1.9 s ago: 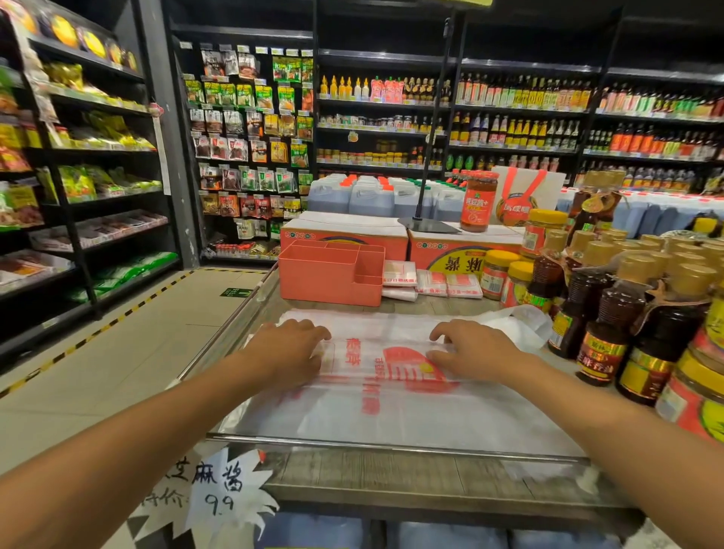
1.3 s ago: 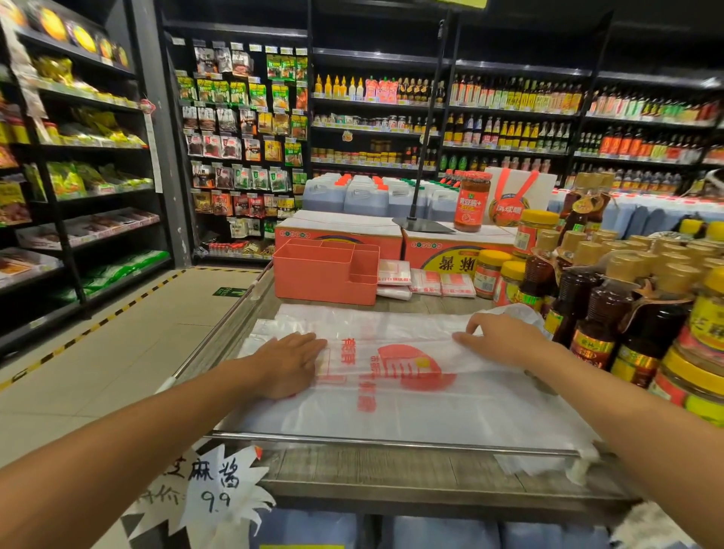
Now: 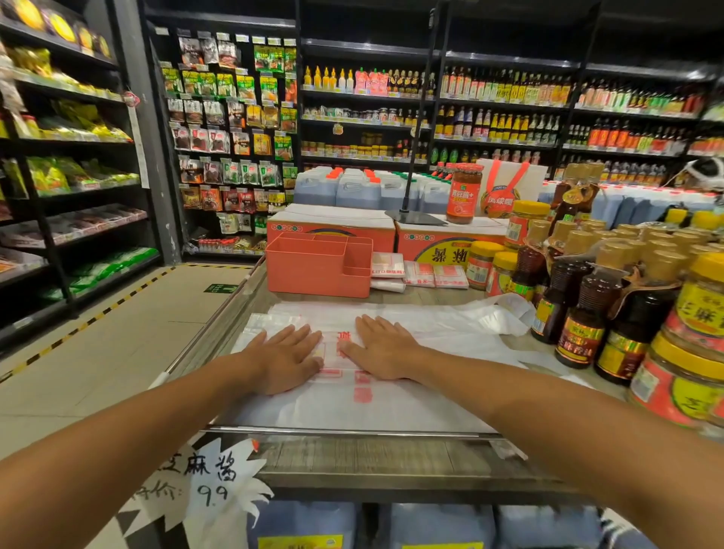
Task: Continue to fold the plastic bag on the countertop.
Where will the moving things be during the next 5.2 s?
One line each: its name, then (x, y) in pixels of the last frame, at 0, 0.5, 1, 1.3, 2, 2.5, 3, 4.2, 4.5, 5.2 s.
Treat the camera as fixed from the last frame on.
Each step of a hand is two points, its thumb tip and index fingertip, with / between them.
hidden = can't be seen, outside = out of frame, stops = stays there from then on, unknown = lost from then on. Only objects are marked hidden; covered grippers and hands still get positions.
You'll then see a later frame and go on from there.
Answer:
white plastic bag with red print: (379, 349) (385, 351) (386, 347) (384, 343) (377, 330) (374, 323) (374, 329) (379, 331) (377, 331) (351, 332)
left hand: (319, 357)/(317, 330) (319, 357)/(318, 330) (327, 357)/(320, 330) (336, 367)/(321, 330) (309, 336)/(322, 316) (320, 322)/(323, 298) (334, 333)/(333, 317) (316, 343)/(295, 317) stops
right hand: (341, 341)/(359, 317) (410, 344)/(424, 320) (423, 346)/(433, 315) (408, 366)/(402, 347) (421, 328)/(408, 321) (412, 320)/(406, 313) (406, 327)/(404, 321) (429, 341)/(436, 319) (427, 339)/(437, 318) (333, 350)/(343, 326)

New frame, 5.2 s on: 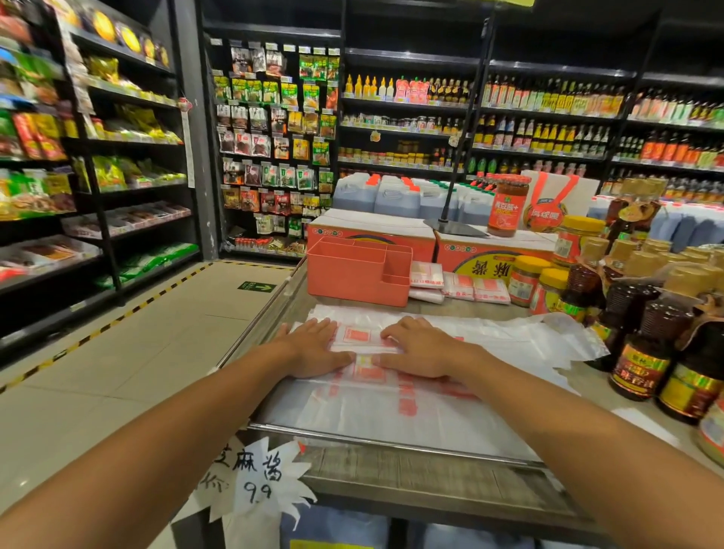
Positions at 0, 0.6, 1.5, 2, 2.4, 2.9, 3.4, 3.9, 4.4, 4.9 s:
white plastic bag with red print: (390, 341) (396, 332) (432, 142) (484, 167) (473, 291) (458, 391) (458, 394) (461, 392) (466, 382) (459, 335)
left hand: (353, 355)/(333, 320) (348, 324)/(352, 320) (438, 190)/(405, 173) (477, 229)/(484, 218) (475, 303)/(485, 299) (462, 416)/(470, 409) (459, 413)/(469, 410) (466, 409)/(473, 410) (414, 358)/(437, 349) (436, 373)/(431, 365)
right hand: (373, 358)/(382, 334) (381, 346)/(387, 339) (425, 73)/(421, 74) (491, 53)/(488, 56) (462, 190)/(465, 195) (437, 333)/(453, 306) (447, 323)/(439, 326) (479, 402)/(453, 381) (479, 396)/(469, 399) (466, 357)/(460, 356)

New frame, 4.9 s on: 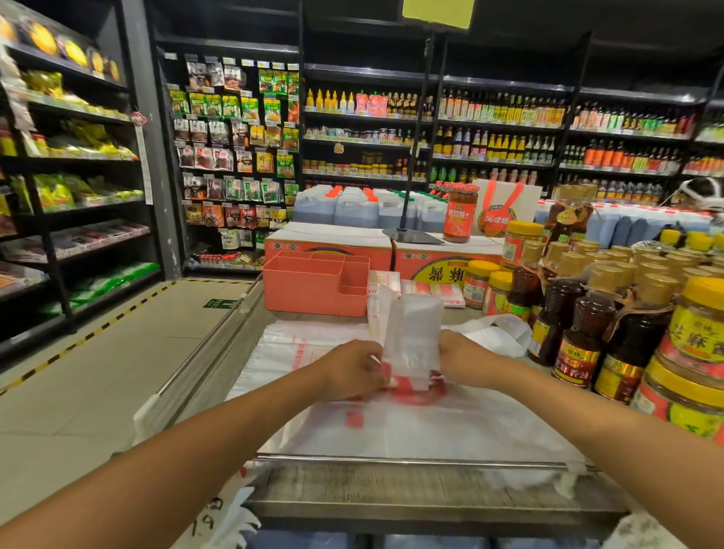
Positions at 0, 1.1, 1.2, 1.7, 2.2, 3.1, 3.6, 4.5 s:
white plastic bag with red print: (409, 342) (389, 349) (389, 349) (389, 343) (387, 345) (387, 342) (386, 333) (385, 339)
left hand: (388, 381)/(384, 374) (382, 376)/(373, 347) (382, 375)/(373, 347) (395, 385)/(403, 371) (405, 405)/(400, 368) stops
right hand: (417, 363)/(412, 363) (393, 347)/(409, 353) (393, 347)/(410, 353) (394, 345)/(409, 349) (397, 340)/(413, 350) (414, 348)/(392, 340) (380, 323)/(386, 312) (383, 324)/(389, 304)

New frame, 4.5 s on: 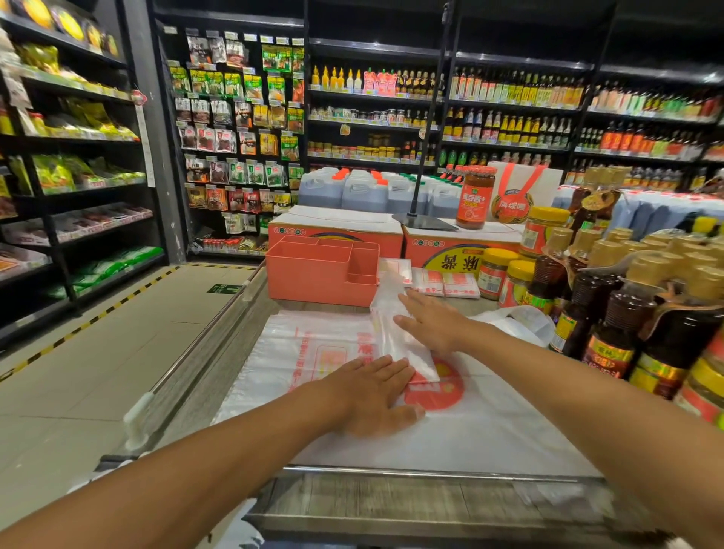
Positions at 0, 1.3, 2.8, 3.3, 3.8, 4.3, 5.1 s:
left hand: (422, 409)/(413, 364) (408, 373)/(403, 337) (392, 347)/(402, 351) (389, 349)/(398, 339) (388, 340)/(383, 324) (391, 344)/(382, 320) (389, 351)/(399, 329)
right hand: (395, 316)/(400, 293) (416, 360)/(411, 335) (416, 353)/(408, 340) (428, 344)/(418, 342) (426, 330)/(430, 339) (424, 341)/(425, 317) (414, 346)/(412, 323)

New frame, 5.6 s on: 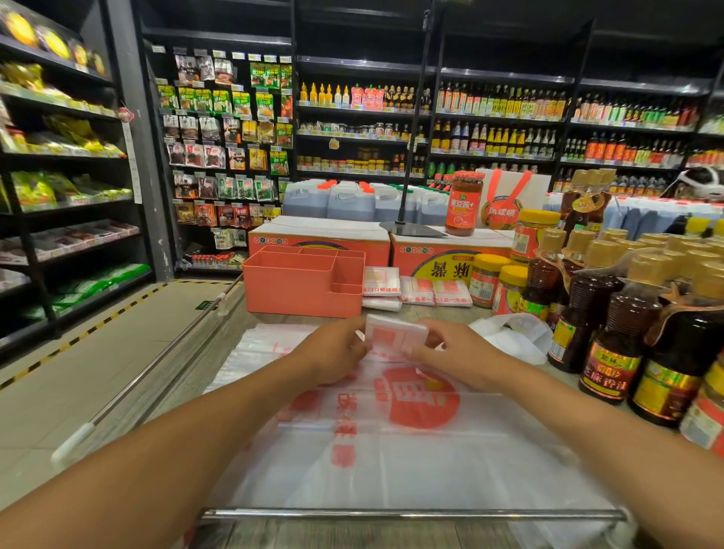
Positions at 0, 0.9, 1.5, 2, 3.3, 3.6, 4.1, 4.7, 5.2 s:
white plastic bag with red print: (395, 337) (385, 346) (382, 358) (383, 353) (392, 347) (394, 348) (405, 287) (383, 273) (376, 284)
left hand: (367, 342)/(377, 340) (373, 351)/(383, 334) (382, 365)/(382, 338) (381, 367)/(381, 339) (379, 366)/(381, 337) (382, 367)/(382, 338) (375, 367)/(372, 344) (378, 371)/(369, 354) (378, 372)/(374, 342)
right hand: (402, 345)/(403, 344) (403, 353)/(387, 335) (385, 374)/(386, 342) (390, 365)/(387, 349) (401, 343)/(408, 337) (407, 350)/(410, 334) (422, 295)/(422, 280) (400, 278)/(393, 272) (378, 282)/(376, 280)

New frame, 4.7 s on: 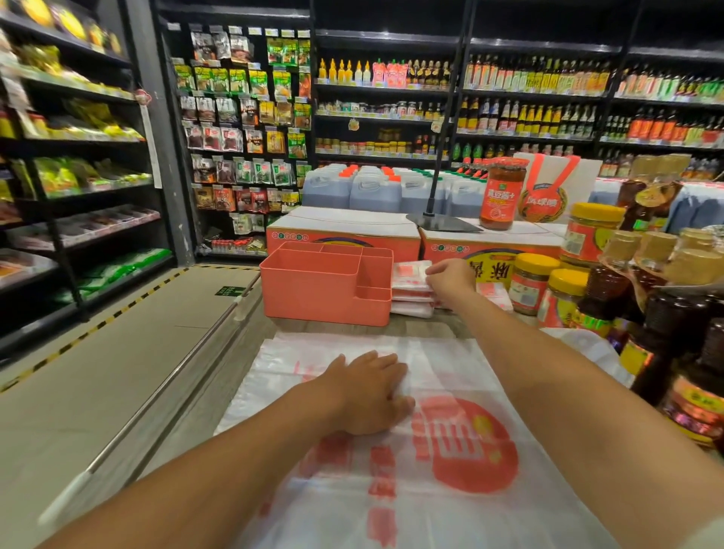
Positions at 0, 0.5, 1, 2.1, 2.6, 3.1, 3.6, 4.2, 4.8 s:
white plastic bag with red print: (414, 275) (405, 286) (403, 295) (405, 284) (418, 293) stops
white plastic bag with red print: (413, 444) (413, 444) (413, 444) (413, 444) (413, 444) (413, 444) (413, 444) (422, 444) (416, 411)
left hand: (413, 397)/(401, 372) (413, 398)/(407, 359) (412, 399)/(406, 359) (412, 397)/(406, 359) (404, 385)/(405, 356) (350, 496)/(361, 454) (361, 544)/(369, 425) (297, 439)/(308, 443) (299, 404)/(311, 361)
right hand: (433, 280)/(425, 273) (407, 284)/(405, 280) (396, 291)/(399, 288) (406, 285)/(408, 274) (449, 324)/(439, 297) outside/(493, 460) (506, 519)/(486, 425) (552, 448)/(546, 470) (540, 417)/(512, 396)

